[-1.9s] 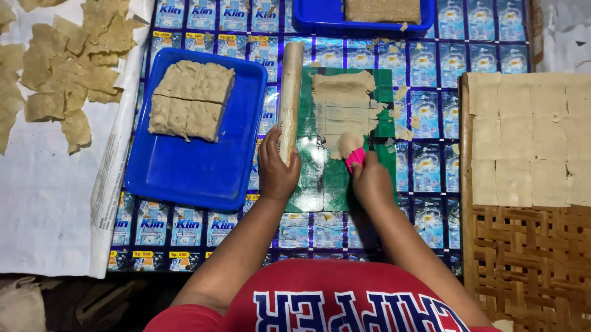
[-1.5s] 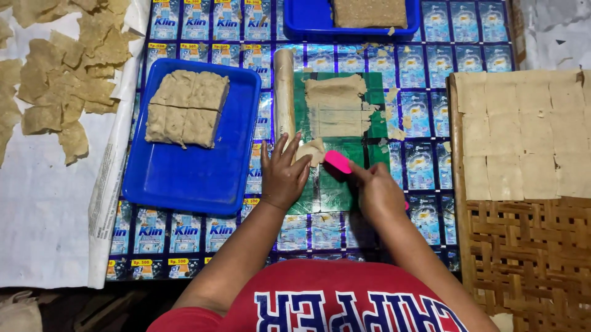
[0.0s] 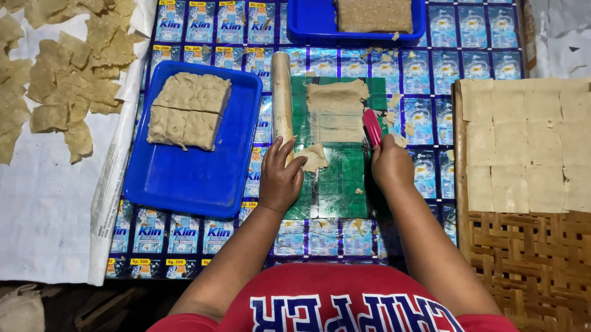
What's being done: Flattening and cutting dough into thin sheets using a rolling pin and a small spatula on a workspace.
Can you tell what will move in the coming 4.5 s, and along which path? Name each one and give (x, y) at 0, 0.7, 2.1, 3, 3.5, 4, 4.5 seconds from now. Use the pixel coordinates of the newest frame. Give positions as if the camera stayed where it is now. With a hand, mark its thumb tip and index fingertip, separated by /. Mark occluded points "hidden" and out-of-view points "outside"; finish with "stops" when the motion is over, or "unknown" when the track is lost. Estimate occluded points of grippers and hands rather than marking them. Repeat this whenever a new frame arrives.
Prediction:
pink plastic spatula: (376, 144) (406, 149) (402, 160) stops
thin cut dough square: (341, 127) (341, 127) (341, 142) (470, 223) (475, 236) (482, 240) (484, 242)
left hand: (299, 166)/(306, 160) (303, 161)/(304, 153) (336, 130)/(335, 122) (431, 217)/(434, 206) (441, 238)/(448, 231) (440, 240)/(447, 232) (429, 243)/(436, 231)
right hand: (378, 148)/(383, 149) (403, 155)/(406, 138) (389, 147)/(364, 146) (505, 244)/(497, 234) (504, 263)/(498, 258) (518, 260)/(508, 251) (472, 230)/(459, 240)

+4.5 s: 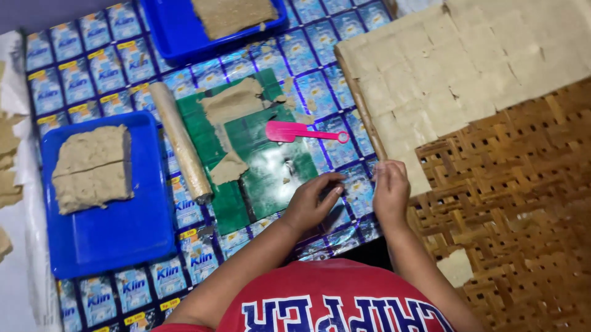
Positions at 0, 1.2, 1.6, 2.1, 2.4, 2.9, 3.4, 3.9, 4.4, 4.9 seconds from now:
wooden rolling pin: (181, 142) (181, 142) (181, 142) (167, 117) (202, 120) (223, 94) (223, 93) (219, 110) (220, 109) (227, 119)
pink plastic spatula: (307, 133) (250, 123) (274, 92) (293, 89) hidden hidden hidden (299, 101) stops
flattened dough sheet: (233, 101) (212, 101) (188, 89) (188, 89) (188, 89) (213, 103) (211, 104) (207, 113) (206, 110) (206, 103)
small dough scrap: (228, 169) (211, 119) (210, 110) (210, 110) hidden hidden hidden hidden hidden hidden
left hand: (341, 192)/(343, 179) (206, 181)/(195, 163) (196, 127)/(187, 109) (179, 138)/(142, 110) (236, 113)/(222, 81) (181, 81)/(178, 90) (177, 81)/(177, 93) (173, 103)/(173, 109) (169, 102)/(163, 79) (187, 118)/(181, 102)
right hand: (379, 166)/(374, 178) (251, 124)/(246, 122) (278, 93)/(275, 88) (295, 94)/(293, 82) (208, 80)/(218, 70) (242, 63)/(257, 74) (237, 61)/(257, 72) (237, 82)/(249, 86) (226, 73)/(216, 56) (237, 95)/(234, 76)

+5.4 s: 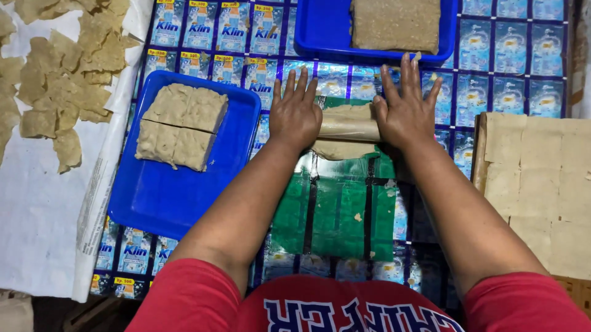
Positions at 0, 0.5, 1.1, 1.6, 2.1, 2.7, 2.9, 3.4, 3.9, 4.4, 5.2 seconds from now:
wooden rolling pin: (349, 127) (346, 128) (344, 149) (339, 168) (357, 187) (346, 148) (342, 149) (339, 168) (340, 184) (340, 154) (341, 138)
flattened dough sheet: (345, 141) (342, 141) (343, 129) (352, 138) (369, 138) (349, 133) (344, 133) (343, 139) (346, 136) (343, 134) (341, 125)
left hand: (314, 104)/(312, 80) (306, 105)/(306, 80) (313, 138)/(313, 119) (315, 150)/(317, 122) (360, 146)/(368, 120) (317, 128)/(315, 90) (314, 133)/(308, 101) (313, 162)/(310, 138) (309, 190)/(313, 163) (320, 153)/(310, 125) (312, 123)/(309, 102)
right hand: (378, 96)/(386, 67) (375, 98)/(384, 69) (373, 138)/(379, 112) (356, 205)/(367, 173) (369, 219)/(384, 199) (366, 152)/(374, 121) (368, 127)/(375, 103) (362, 163)/(374, 133) (380, 199)/(372, 171) (368, 152)/(387, 127) (365, 123)/(369, 101)

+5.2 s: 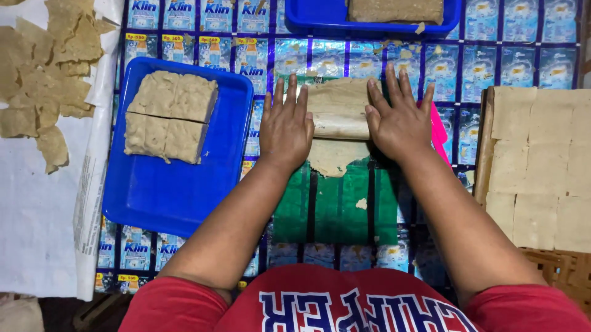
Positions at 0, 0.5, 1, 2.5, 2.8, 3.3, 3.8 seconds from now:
wooden rolling pin: (341, 126) (342, 157) (340, 151) (344, 168) (344, 143) (338, 155) (335, 157)
left hand: (309, 112)/(304, 88) (308, 176)/(310, 145) (337, 186)/(338, 178) (313, 162)/(314, 139) (315, 113)/(308, 91) (306, 145)/(300, 117) (306, 151)/(295, 121)
right hand: (366, 109)/(370, 83) (367, 172)/(382, 135) (370, 178)/(368, 148) (373, 181)/(369, 154) (373, 121)/(377, 99) (365, 150)/(388, 116) (360, 155)/(388, 121)

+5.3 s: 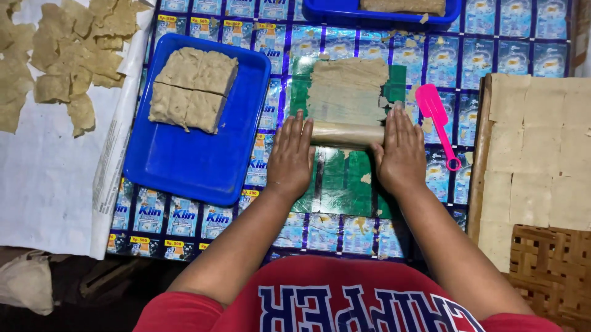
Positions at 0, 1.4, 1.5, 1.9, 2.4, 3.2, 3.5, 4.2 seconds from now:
wooden rolling pin: (346, 135) (367, 124) (361, 130) (295, 92) (290, 98) stops
pink plastic spatula: (439, 126) (444, 130) (444, 131) (438, 128) (408, 168) (381, 166) (382, 150) (337, 172)
left hand: (314, 146)/(311, 119) (329, 138)/(324, 103) (320, 144)/(319, 117) (299, 142)/(279, 119) (309, 157)/(298, 128) stops
right hand: (372, 144)/(390, 112) (461, 122)/(462, 117) (443, 136)/(458, 120) (433, 149)/(442, 129) (405, 170)/(410, 174) (380, 173)/(385, 172) (381, 155)/(387, 155) (341, 179)/(349, 175)

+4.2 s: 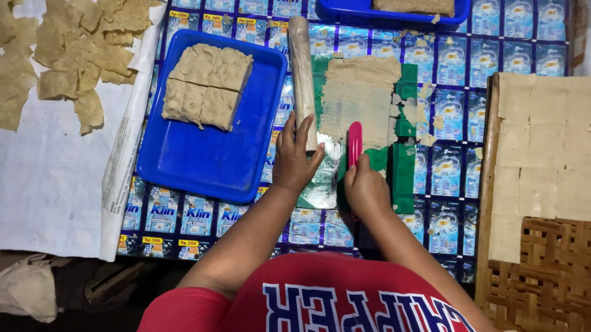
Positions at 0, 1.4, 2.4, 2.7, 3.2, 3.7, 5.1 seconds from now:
pink plastic spatula: (354, 160) (361, 116) (443, 130) (444, 112) (427, 101) (395, 95) (412, 136)
right hand: (352, 170)/(359, 167) (358, 125)/(364, 125) (441, 135)/(439, 130) (442, 112)/(436, 113) (421, 107)/(425, 107) (386, 103)/(389, 100) (405, 136)/(405, 139)

